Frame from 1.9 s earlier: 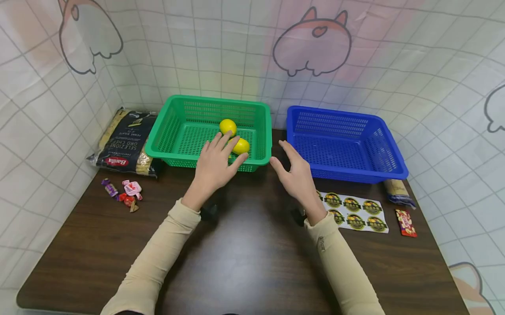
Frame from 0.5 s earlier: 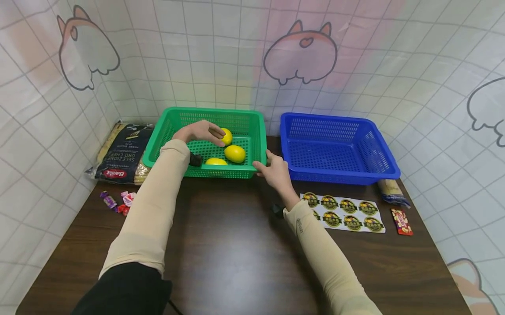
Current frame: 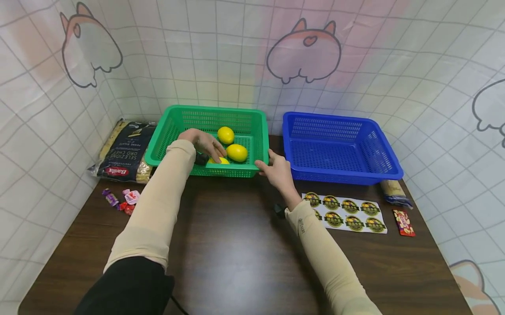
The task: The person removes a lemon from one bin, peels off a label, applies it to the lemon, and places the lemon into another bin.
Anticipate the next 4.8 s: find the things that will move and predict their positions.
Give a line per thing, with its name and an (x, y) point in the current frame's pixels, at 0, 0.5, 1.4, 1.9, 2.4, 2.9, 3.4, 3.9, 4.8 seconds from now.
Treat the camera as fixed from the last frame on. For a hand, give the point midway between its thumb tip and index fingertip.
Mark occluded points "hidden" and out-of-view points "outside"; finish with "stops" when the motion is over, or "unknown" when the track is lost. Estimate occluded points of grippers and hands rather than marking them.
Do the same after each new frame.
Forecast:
yellow lemon: (220, 163) (221, 161) (228, 137) (246, 157) (265, 201) (268, 208) stops
round black and gold sticker: (312, 199) (312, 199) (312, 199) (312, 199) (312, 199) (312, 202) (293, 200) (275, 201) (272, 204)
left hand: (224, 158) (222, 161) (231, 140) (247, 156) (264, 197) (267, 204) (268, 199) (268, 197) (269, 195)
right hand: (261, 154) (262, 154) (266, 154) (292, 181) (306, 193) (311, 197) (293, 195) (276, 194) (272, 196)

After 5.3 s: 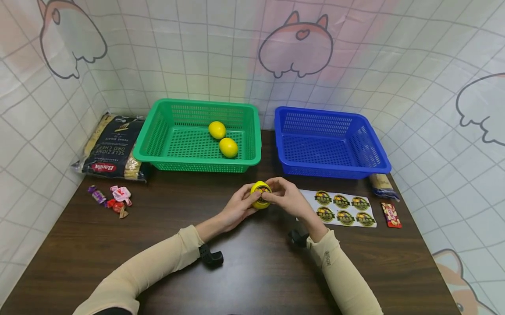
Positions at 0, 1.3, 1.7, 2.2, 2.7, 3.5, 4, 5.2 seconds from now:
yellow lemon: (260, 195) (261, 199) (261, 198) (264, 201) (271, 190) (297, 130) (301, 124) (293, 142)
round black and gold sticker: (262, 194) (260, 195) (262, 195) (267, 198) (273, 188) (299, 125) (303, 116) (291, 135)
left hand: (260, 187) (255, 189) (256, 189) (260, 192) (260, 186) (272, 173) (284, 166) (284, 163)
right hand: (263, 188) (262, 188) (264, 187) (261, 193) (267, 182) (291, 127) (298, 119) (291, 136)

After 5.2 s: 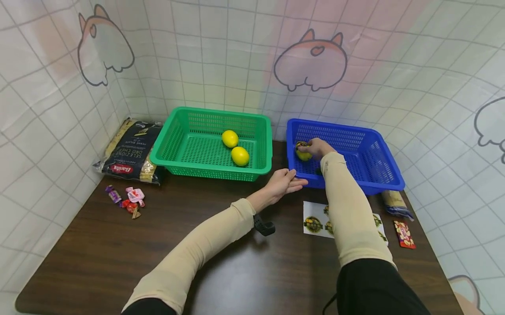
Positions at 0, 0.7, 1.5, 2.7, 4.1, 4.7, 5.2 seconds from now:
left hand: (294, 172) (294, 174) (275, 204) (265, 177) (247, 143) (245, 156) (249, 150)
right hand: (302, 147) (300, 124) (284, 188) (269, 167) (266, 161) stops

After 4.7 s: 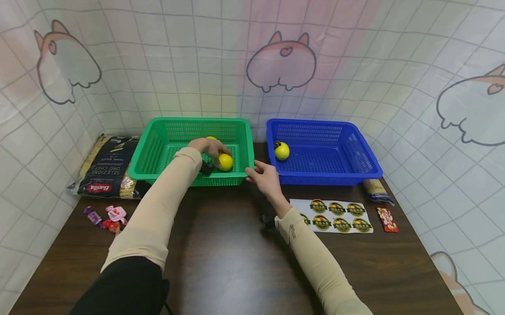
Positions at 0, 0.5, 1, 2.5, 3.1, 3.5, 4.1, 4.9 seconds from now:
yellow lemon: (224, 162) (227, 154) (238, 138) (252, 203) (259, 205) (263, 207) (262, 206) (259, 200)
round black and gold sticker: (305, 220) (305, 220) hidden (301, 220) (293, 209) (269, 204) (264, 203) (262, 198)
left hand: (228, 161) (231, 153) (242, 138) (253, 197) (260, 199) (262, 200) (258, 196) (260, 193)
right hand: (248, 164) (249, 164) (252, 168) (295, 215) (289, 203) (269, 196) (264, 195) (258, 192)

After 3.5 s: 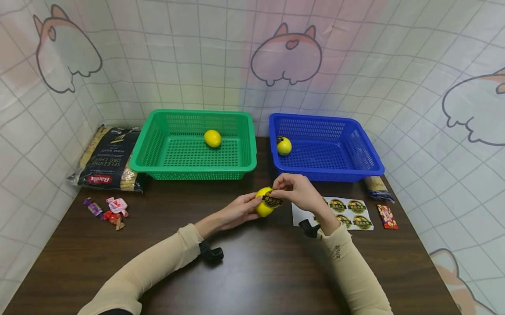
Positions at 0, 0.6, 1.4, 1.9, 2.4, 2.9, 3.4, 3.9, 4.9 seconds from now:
yellow lemon: (265, 202) (264, 201) (262, 196) (263, 195) (263, 196) (264, 197) (269, 203) (292, 160) (303, 124)
round black and gold sticker: (271, 199) (266, 199) (265, 194) (265, 193) (264, 193) (266, 193) (271, 200) (296, 156) (304, 117)
left hand: (264, 195) (260, 191) (262, 188) (262, 186) (261, 187) (260, 188) (264, 197) (264, 192) (278, 167)
right hand: (272, 191) (266, 191) (260, 187) (264, 186) (266, 184) (267, 184) (265, 193) (288, 152) (299, 117)

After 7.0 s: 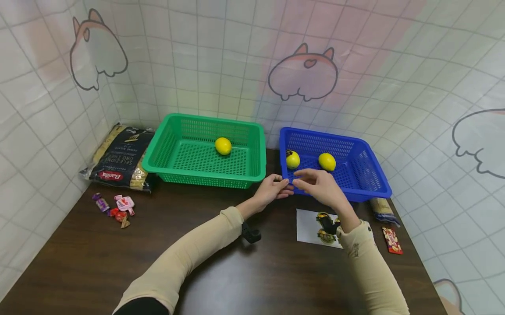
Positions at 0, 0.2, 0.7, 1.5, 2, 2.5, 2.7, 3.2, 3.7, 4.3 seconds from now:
left hand: (285, 180) (286, 187) (277, 204) (269, 225) (261, 175) (241, 142) (237, 133) (229, 131) (228, 145) (225, 155)
right hand: (291, 178) (287, 193) (277, 209) (271, 193) (264, 170) (258, 169) stops

